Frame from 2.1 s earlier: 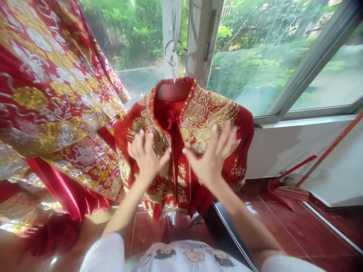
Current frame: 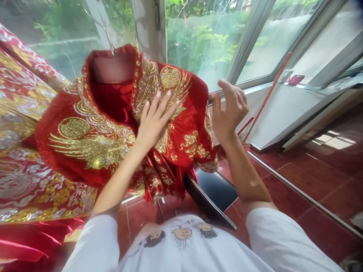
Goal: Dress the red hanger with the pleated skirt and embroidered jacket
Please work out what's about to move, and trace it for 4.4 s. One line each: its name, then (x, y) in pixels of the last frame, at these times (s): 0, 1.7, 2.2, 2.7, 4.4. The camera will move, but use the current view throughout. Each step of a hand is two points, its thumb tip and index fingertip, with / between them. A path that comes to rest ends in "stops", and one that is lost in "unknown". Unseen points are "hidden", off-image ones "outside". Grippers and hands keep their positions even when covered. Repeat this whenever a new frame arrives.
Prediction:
red jacket with gold embroidery: (133, 125) (135, 127) (134, 134) (140, 135) (145, 134)
right hand: (214, 103)/(212, 92) (170, 175)/(172, 178) (178, 92)/(178, 85) (176, 84)/(179, 86) (168, 65)/(175, 78)

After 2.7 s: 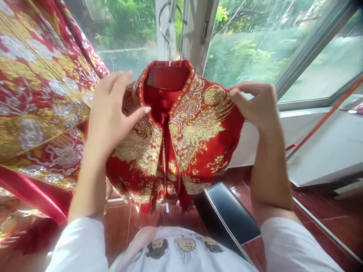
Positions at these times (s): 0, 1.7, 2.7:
red jacket with gold embroidery: (170, 136) (178, 136) hidden
left hand: (152, 117)/(140, 83) (150, 64)/(148, 89) unknown
right hand: (221, 93)/(222, 95) (218, 74)/(221, 87) unknown

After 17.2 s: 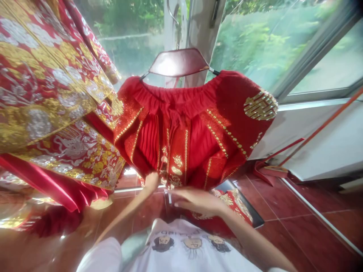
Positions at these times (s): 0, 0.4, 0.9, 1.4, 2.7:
red pleated skirt: (181, 132) (184, 141) (182, 144) (183, 143) (178, 138)
left hand: (163, 174)/(161, 175) (176, 136)/(174, 122) (177, 149)/(177, 143) (175, 168)/(180, 171) (174, 143)/(182, 141)
right hand: (178, 204)/(170, 197) (191, 115)/(185, 105) (192, 162)/(195, 155) (260, 180)/(219, 174) (181, 167)/(188, 175)

